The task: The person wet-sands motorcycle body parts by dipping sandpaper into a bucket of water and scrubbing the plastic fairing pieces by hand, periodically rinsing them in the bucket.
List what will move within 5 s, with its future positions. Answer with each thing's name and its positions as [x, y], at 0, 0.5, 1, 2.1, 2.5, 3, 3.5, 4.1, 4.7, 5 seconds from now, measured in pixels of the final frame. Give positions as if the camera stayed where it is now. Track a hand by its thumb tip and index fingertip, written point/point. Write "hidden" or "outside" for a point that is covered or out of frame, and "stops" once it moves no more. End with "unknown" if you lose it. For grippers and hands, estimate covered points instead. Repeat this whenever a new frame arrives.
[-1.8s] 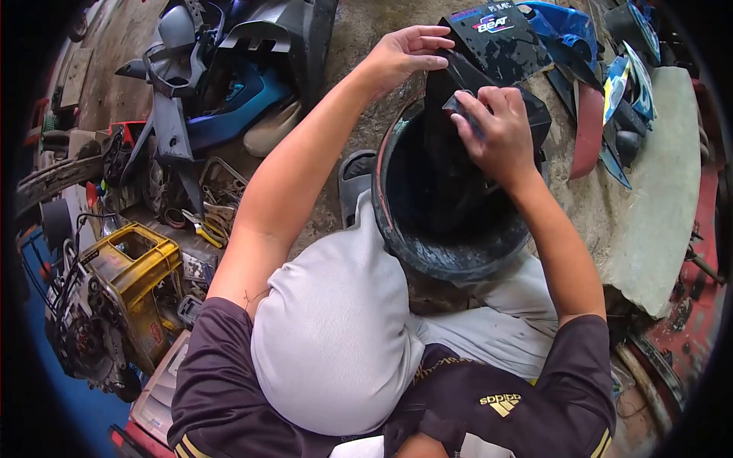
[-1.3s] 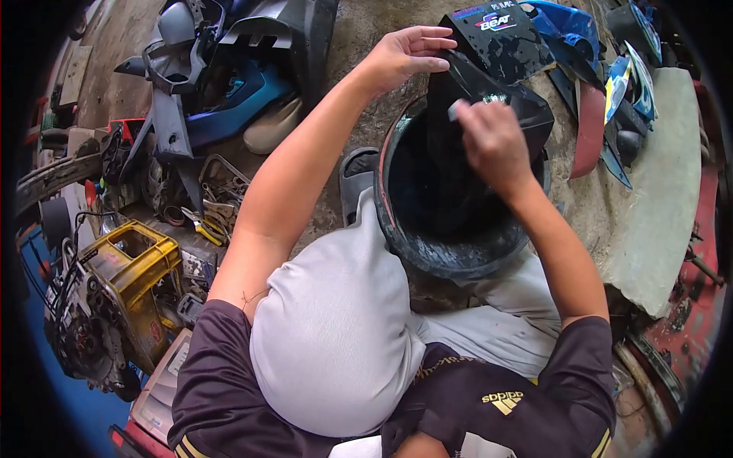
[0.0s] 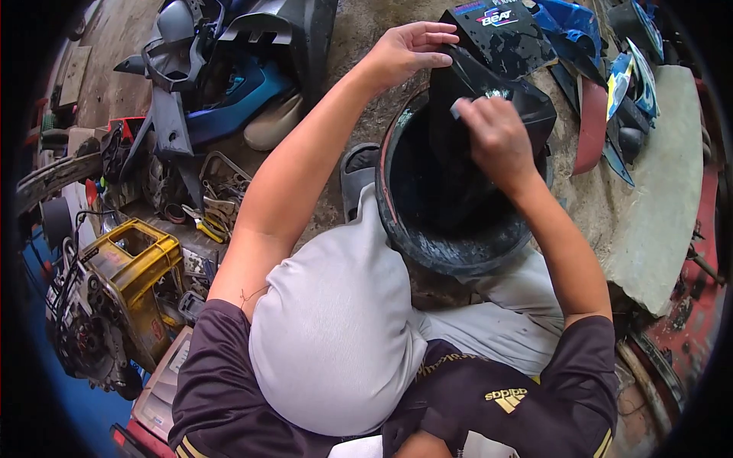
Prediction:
black plastic motorcycle fairing panel: [473, 124] [479, 111] [482, 118] [503, 128] [485, 122] [515, 137] [477, 162] [471, 143] [473, 145] [474, 148]
small gray piece of sandpaper: [457, 110] [446, 131] [480, 108] [497, 206] hidden hidden hidden hidden hidden hidden
left hand: [448, 61]/[453, 29] [450, 62]/[455, 29] [453, 80]/[465, 32] [497, 66]/[507, 15] [471, 59]/[470, 10] [485, 83]/[488, 41] [435, 116]/[434, 83] [403, 179]/[420, 170] [399, 182]/[414, 168] [412, 186]/[427, 168]
right hand: [472, 123]/[462, 108] [466, 139]/[456, 125] [486, 125]/[483, 106] [506, 187]/[506, 177] [518, 149]/[523, 144] [568, 166]/[558, 153] [479, 175]/[470, 175] [470, 174]/[454, 171] [481, 175]/[472, 172] [478, 171]/[465, 171]

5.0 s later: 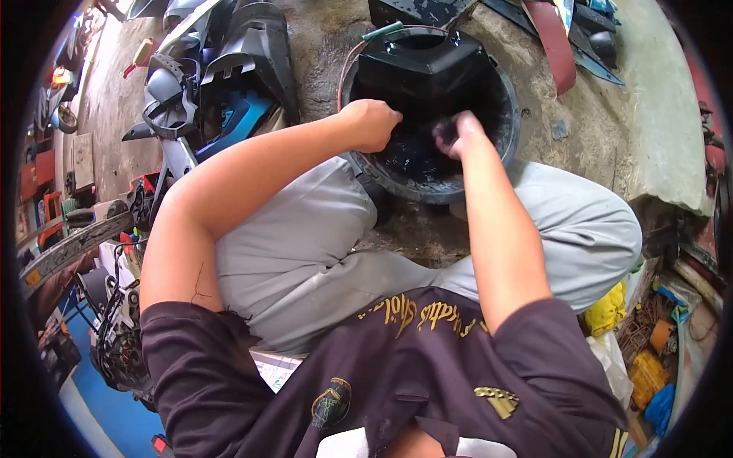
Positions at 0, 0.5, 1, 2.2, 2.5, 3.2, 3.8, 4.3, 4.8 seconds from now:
black plastic motorcycle fairing panel: [425, 87] [429, 89] [436, 83] [519, 65] [537, 91] [541, 63] [534, 67] [499, 65] [457, 84]
left hand: [384, 138]/[394, 120] [395, 123]/[401, 107] [390, 132]/[389, 113] [434, 87]/[405, 56] [439, 97]/[419, 72] [471, 105]/[468, 84] [477, 127]/[461, 81] [442, 72]/[423, 58] [331, 63]/[386, 59]
right hand: [452, 114]/[441, 119] [454, 122]/[439, 128] [495, 71]/[487, 91] [586, 103]/[572, 80] [596, 99]/[590, 90] [607, 92]/[598, 79] [595, 95]/[585, 86] [564, 94]/[554, 88] [512, 121]/[500, 107]

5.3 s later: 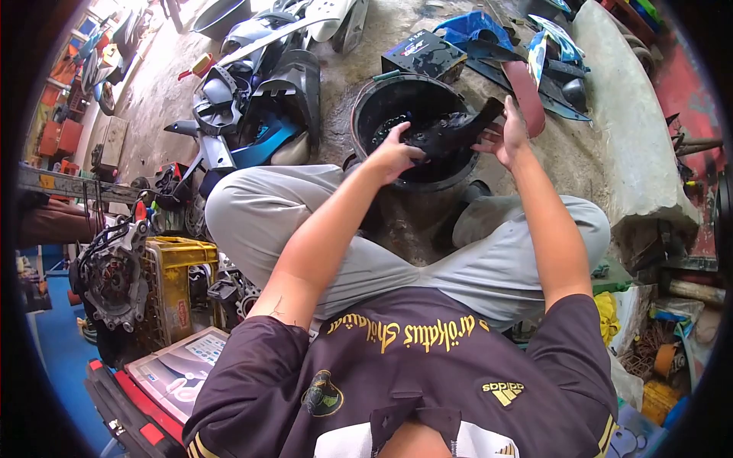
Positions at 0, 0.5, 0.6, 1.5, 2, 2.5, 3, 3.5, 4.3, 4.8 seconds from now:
black plastic motorcycle fairing panel: [454, 134] [465, 128] [462, 119] [450, 101] [460, 91] [446, 100] [439, 103] [415, 98] [386, 95] [387, 95]
left hand: [423, 153]/[410, 124] [418, 127]/[385, 118] [401, 115]/[366, 111] [381, 127]/[393, 103] [413, 119]/[405, 117] [409, 110]/[405, 121] [411, 106]/[388, 107] [391, 96]/[378, 103] [358, 88]/[359, 76] [373, 98]/[369, 84]
right hand: [501, 98]/[490, 109] [495, 106]/[496, 93] [496, 100]/[498, 83] [516, 93]/[501, 96] [507, 80]/[516, 60] [488, 100]/[500, 74] [485, 103]/[485, 80] [455, 101]/[463, 80] [426, 164]/[423, 170] [401, 85]/[394, 93]

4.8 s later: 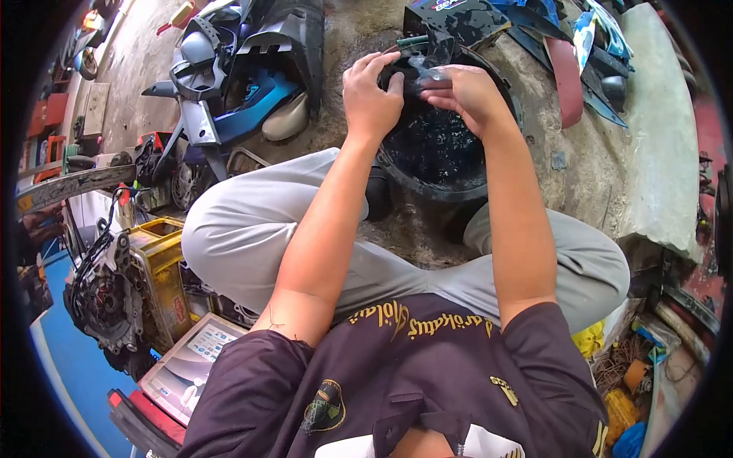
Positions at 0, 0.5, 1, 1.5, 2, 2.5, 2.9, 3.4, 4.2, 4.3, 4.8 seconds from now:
black plastic motorcycle fairing panel: [419, 76] [421, 75] [418, 74] [439, 85] [450, 100] [495, 76] [487, 83] [495, 81] [507, 88] [506, 89] [497, 88]
left hand: [398, 77]/[394, 56] [397, 73]/[394, 53] [397, 73]/[399, 52] [411, 90]/[414, 61] [405, 79]/[396, 65] [425, 89]/[408, 68] [443, 110]/[434, 98] [429, 93]/[420, 118] [423, 94]/[399, 83] [423, 94]/[397, 83] [416, 91]/[391, 90]
right hand: [442, 66]/[428, 74] [447, 128]/[440, 135] [424, 61]/[415, 75] [483, 76]/[481, 77] [493, 87]/[493, 88] [564, 83]/[555, 79] [558, 87]/[549, 82] [563, 100]/[563, 92] [553, 84]/[570, 115] [556, 83]/[568, 113] [541, 85]/[557, 109]

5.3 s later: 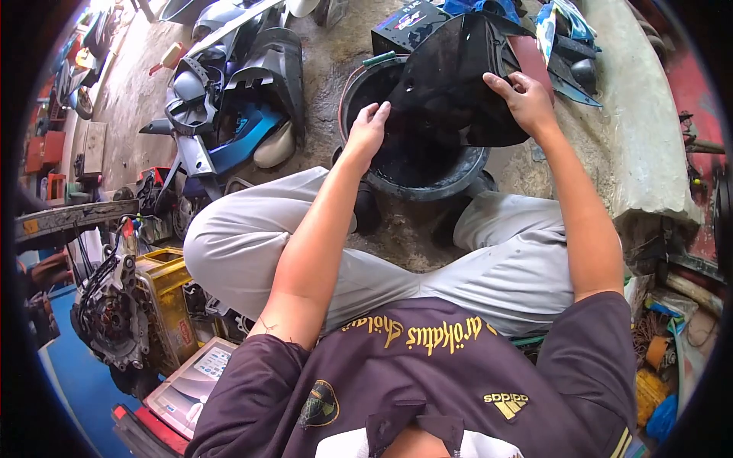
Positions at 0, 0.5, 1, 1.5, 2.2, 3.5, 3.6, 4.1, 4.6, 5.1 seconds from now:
black plastic motorcycle fairing panel: [454, 87] [456, 95] [454, 91] [447, 100] [453, 96] [449, 120] [450, 118] [449, 124] [444, 121] [484, 74]
left hand: [389, 103]/[377, 106] [394, 108]/[374, 113] [393, 109]/[369, 103] [388, 106]/[369, 111] [392, 106]/[384, 114] [398, 108]/[396, 116] [399, 109]/[396, 116] [397, 119]/[393, 118] [402, 124]/[387, 116] [404, 108]/[389, 93]
right hand: [483, 80]/[507, 85] [486, 83]/[507, 97] [487, 85]/[499, 107] [481, 98]/[490, 92] [477, 81]/[494, 88] [461, 101]/[492, 95] [462, 101]/[494, 93] [458, 102]/[489, 99] [459, 94]/[483, 98] [518, 39]/[526, 57]

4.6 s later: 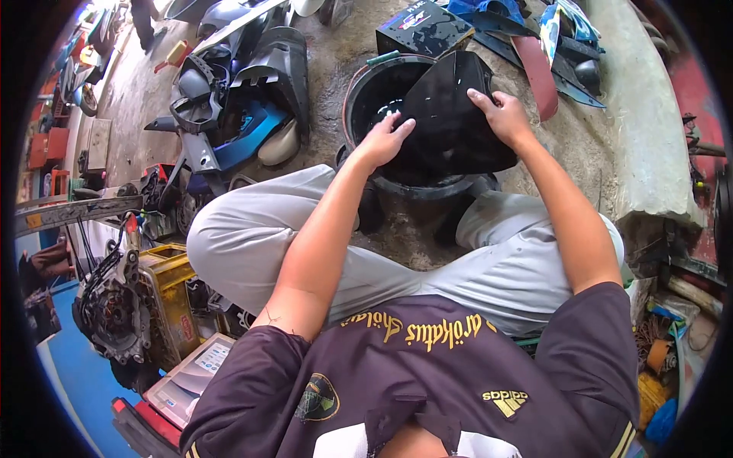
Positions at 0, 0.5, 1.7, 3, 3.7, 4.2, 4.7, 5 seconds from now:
black plastic motorcycle fairing panel: [454, 119] [495, 72] [489, 95] [443, 76] [421, 4] [367, 4] [348, 20] [351, 32]
left hand: [412, 122]/[396, 114] [414, 105]/[399, 90] [413, 118]/[405, 123] [412, 97]/[421, 93] [401, 8]/[411, 15] [342, 15]/[353, 26] [322, 31]/[329, 40] [325, 41]/[331, 50]
right hand: [469, 93]/[492, 97] [529, 38]/[536, 56] [532, 74]/[523, 83] [517, 60]/[508, 67] [499, 45]/[489, 50] [479, 79]/[480, 73] [465, 80]/[470, 70] [465, 81]/[469, 71]

